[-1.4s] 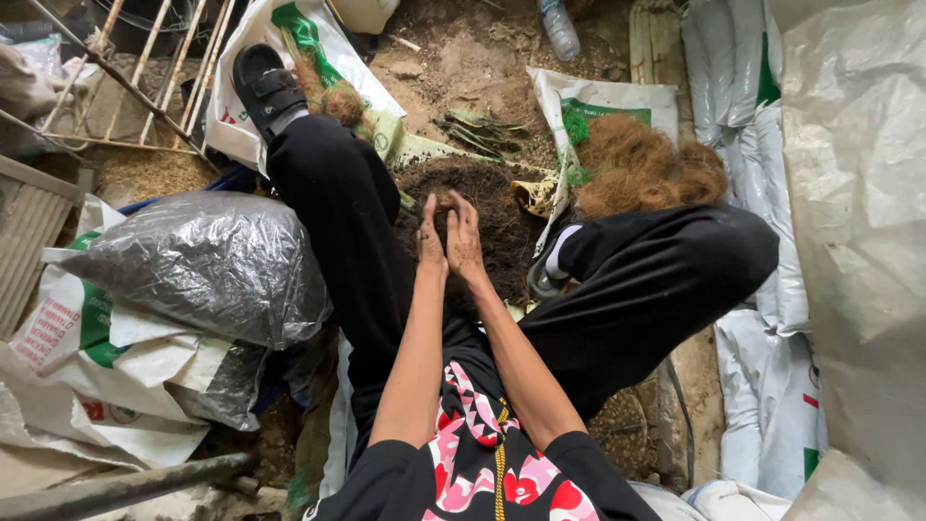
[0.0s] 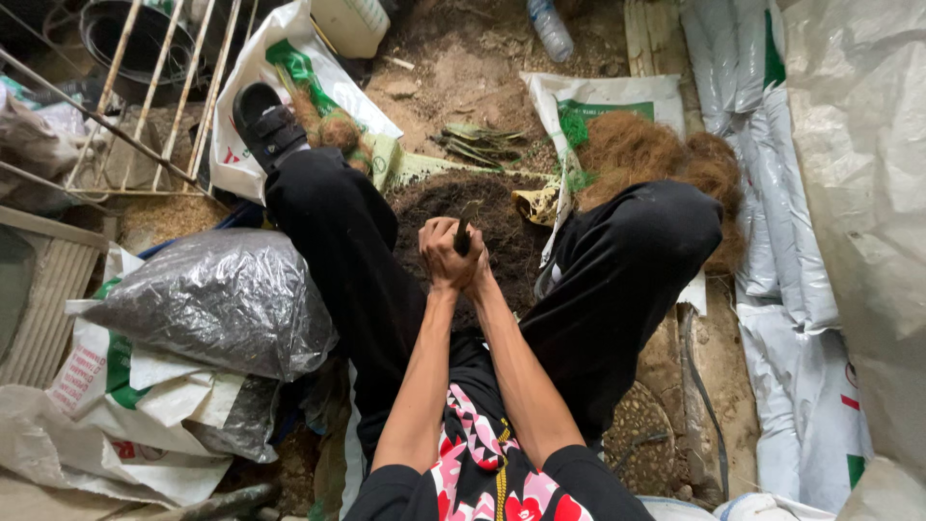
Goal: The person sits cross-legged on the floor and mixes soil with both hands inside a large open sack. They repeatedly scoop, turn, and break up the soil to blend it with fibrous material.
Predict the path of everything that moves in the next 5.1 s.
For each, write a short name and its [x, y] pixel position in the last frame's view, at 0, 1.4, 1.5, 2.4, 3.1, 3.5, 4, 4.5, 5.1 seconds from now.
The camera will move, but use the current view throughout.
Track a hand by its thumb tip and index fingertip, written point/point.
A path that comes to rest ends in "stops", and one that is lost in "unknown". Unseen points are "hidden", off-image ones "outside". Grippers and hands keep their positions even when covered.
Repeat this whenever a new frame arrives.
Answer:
soil and fiber ball with a green leaf cutting: [459, 249] [424, 240] [424, 236] [429, 229] [427, 225] [425, 227] [433, 223] [441, 227] [421, 234]
left hand: [478, 229]/[468, 234] [424, 232]/[395, 244] [420, 232]/[399, 235] [402, 214]/[435, 205] [435, 224]/[442, 216] [411, 218]/[419, 220] [425, 214]/[429, 202] [427, 216]/[423, 214] [415, 221]/[400, 220]
right hand: [468, 224]/[451, 227] [434, 288]/[435, 266] [438, 262]/[447, 247] [456, 186]/[434, 193] [438, 206]/[439, 193] [451, 203]/[436, 201] [450, 210]/[419, 217] [456, 218]/[436, 229] [449, 220]/[436, 210]

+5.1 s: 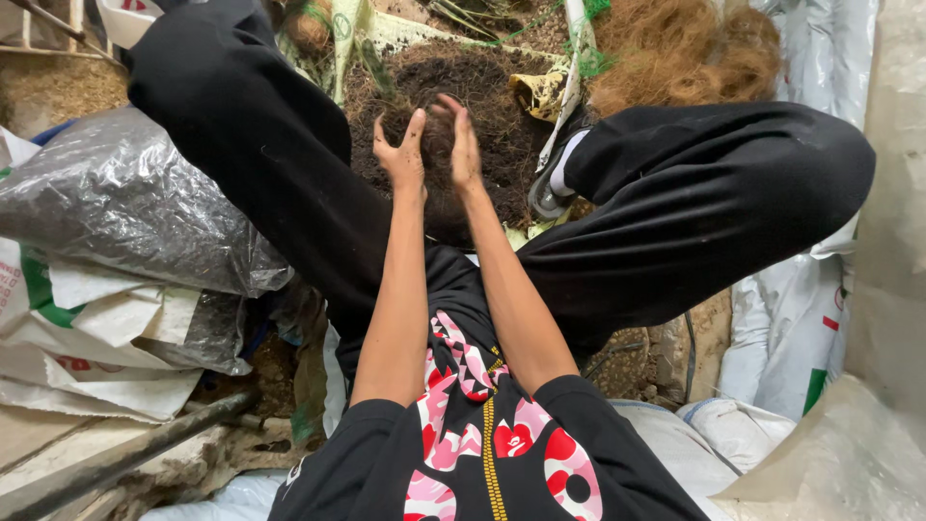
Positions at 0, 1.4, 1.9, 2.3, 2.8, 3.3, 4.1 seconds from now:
soil and fiber ball with a green leaf cutting: [427, 133] [435, 129] [439, 129] [436, 131] [435, 134] [451, 129] [408, 136]
left hand: [421, 117]/[400, 113] [442, 124]/[445, 116] [414, 119]/[439, 110] [410, 117]/[442, 105] [406, 115]/[435, 99] [463, 126]/[471, 123] [373, 120]/[404, 99]
right hand: [463, 118]/[446, 102] [509, 80]/[507, 66] [465, 83]/[476, 57] [470, 76]/[450, 69] [451, 93]/[445, 86] [489, 101]/[485, 79] [420, 121]/[419, 100]

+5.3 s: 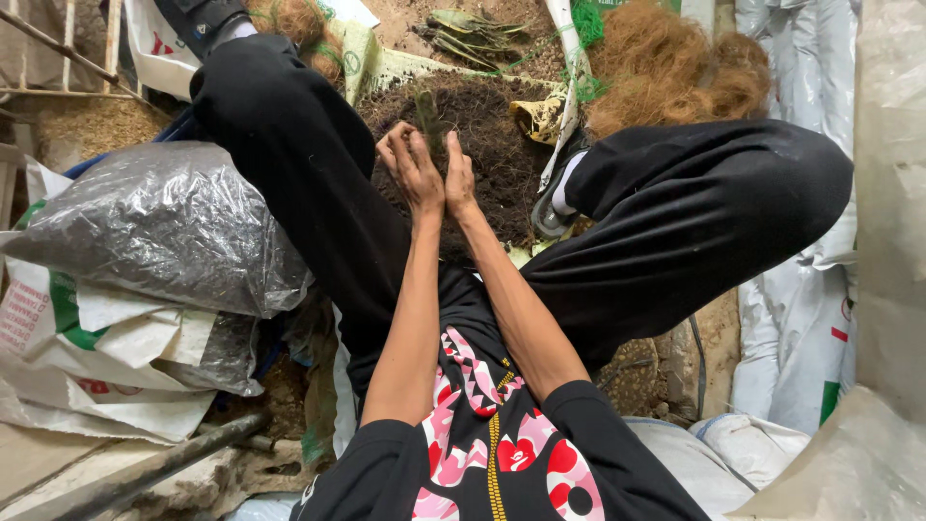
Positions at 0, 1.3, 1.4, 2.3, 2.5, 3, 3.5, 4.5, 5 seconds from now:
soil and fiber ball with a green leaf cutting: [434, 148] [419, 161] [418, 164] [435, 152] [436, 143] [430, 160] [423, 159] stops
left hand: [415, 135]/[410, 128] [399, 140]/[391, 158] [384, 140]/[408, 138] [404, 133]/[444, 123] [423, 141]/[448, 130] [428, 138]/[431, 137] [428, 136]/[425, 136] [400, 137]/[446, 124] [393, 138]/[443, 128]
right hand: [453, 136]/[426, 141] [433, 200]/[445, 178] [447, 171]/[460, 159] [454, 111]/[450, 108] [448, 117]/[448, 109] [459, 123]/[445, 113] [427, 218]/[430, 198] [463, 100]/[450, 108] [444, 113]/[437, 117]

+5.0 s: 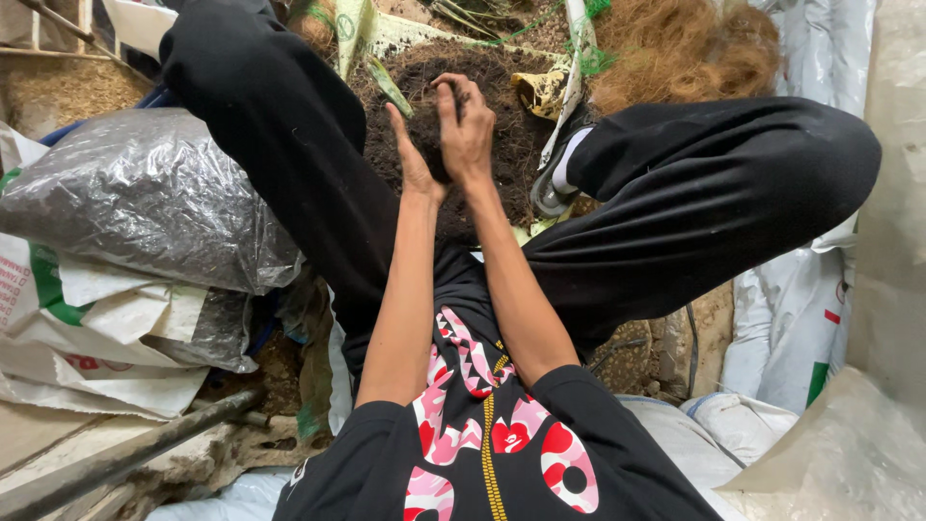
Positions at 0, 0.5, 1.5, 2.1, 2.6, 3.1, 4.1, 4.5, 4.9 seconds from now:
soil and fiber ball with a green leaf cutting: [425, 130] [431, 130] [434, 128] [416, 140] [418, 136] [431, 147] [448, 134] [445, 135] [452, 143]
left hand: [390, 113]/[442, 103] [442, 124]/[450, 113] [453, 115]/[437, 116] [383, 109]/[390, 127] [404, 112]/[376, 135] [417, 133]/[402, 143] [422, 120]/[438, 108] [437, 125]/[445, 111] [449, 117]/[418, 122]
right hand: [444, 87]/[437, 91] [450, 105]/[449, 91] [464, 103]/[422, 120] [448, 111]/[412, 120] [440, 172]/[473, 138] [428, 175]/[443, 150] [483, 96]/[482, 89] [447, 136]/[451, 114] [471, 115]/[458, 116]

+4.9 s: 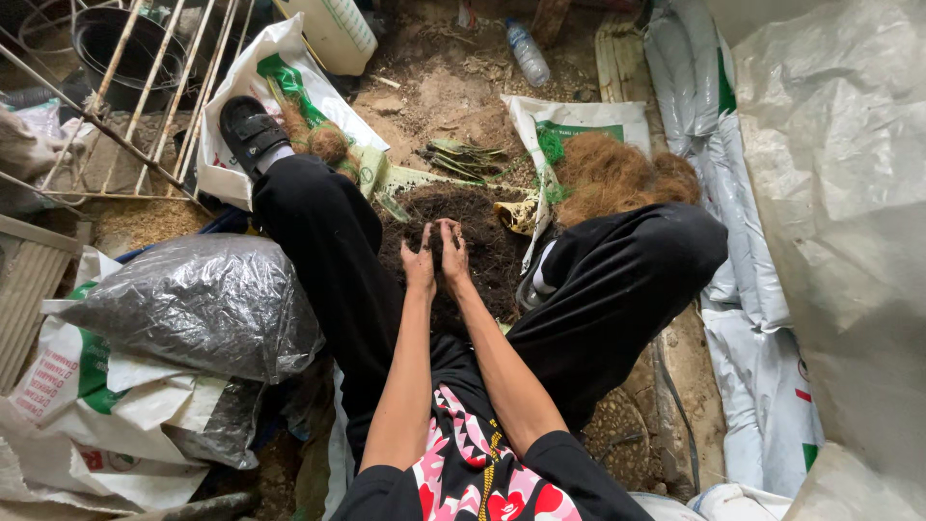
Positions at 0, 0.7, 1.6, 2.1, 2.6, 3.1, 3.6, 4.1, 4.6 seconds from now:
soil and fiber ball with a green leaf cutting: [433, 245] [431, 232] [421, 246] [399, 250] [400, 243] [416, 238] [417, 240] [417, 242] [407, 249]
left hand: [429, 224]/[405, 230] [417, 227]/[414, 213] [415, 226]/[396, 234] [397, 233]/[403, 228] [379, 222]/[399, 223] [388, 223]/[410, 221] [399, 224]/[403, 234] [411, 223]/[412, 225] [402, 235]/[385, 242]
right hand: [446, 222]/[436, 223] [449, 219]/[421, 231] [424, 237]/[413, 218] [415, 282]/[430, 241] [419, 279]/[427, 260] [418, 250]/[410, 222] [417, 234]/[416, 209] [423, 230]/[420, 220] [417, 289]/[443, 246]

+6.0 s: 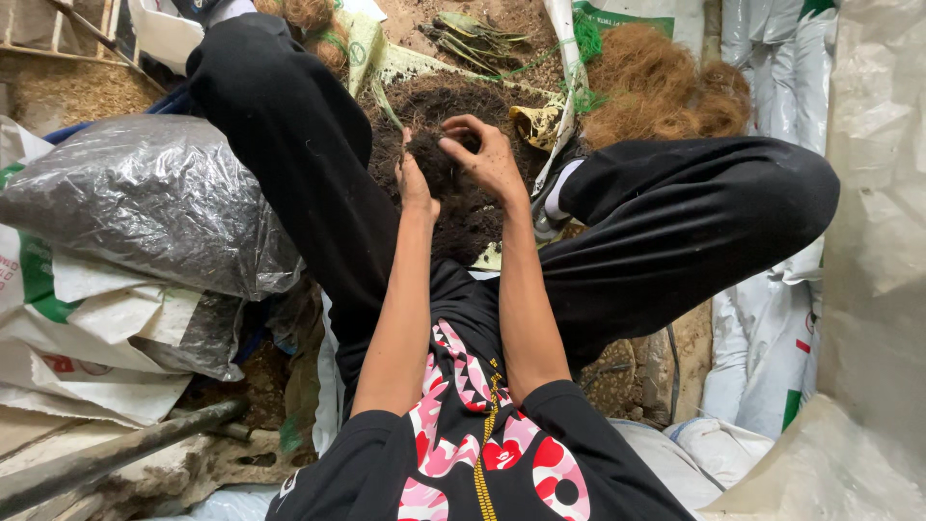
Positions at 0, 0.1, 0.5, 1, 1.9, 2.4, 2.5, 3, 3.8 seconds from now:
left hand: [402, 135]/[421, 133] [405, 135]/[426, 135] [423, 140]/[424, 137] [417, 150]/[424, 141] [410, 140]/[421, 134] [399, 136]/[442, 134] [404, 141]/[409, 138] [438, 144]/[444, 136] [434, 137]/[431, 143]
right hand: [443, 146]/[445, 128] [429, 167]/[432, 138] [453, 132]/[446, 119] [436, 205]/[441, 179] [478, 125]/[470, 124] [463, 129]/[452, 114] [485, 118]/[476, 106] [454, 131]/[448, 120] [467, 138]/[419, 149]

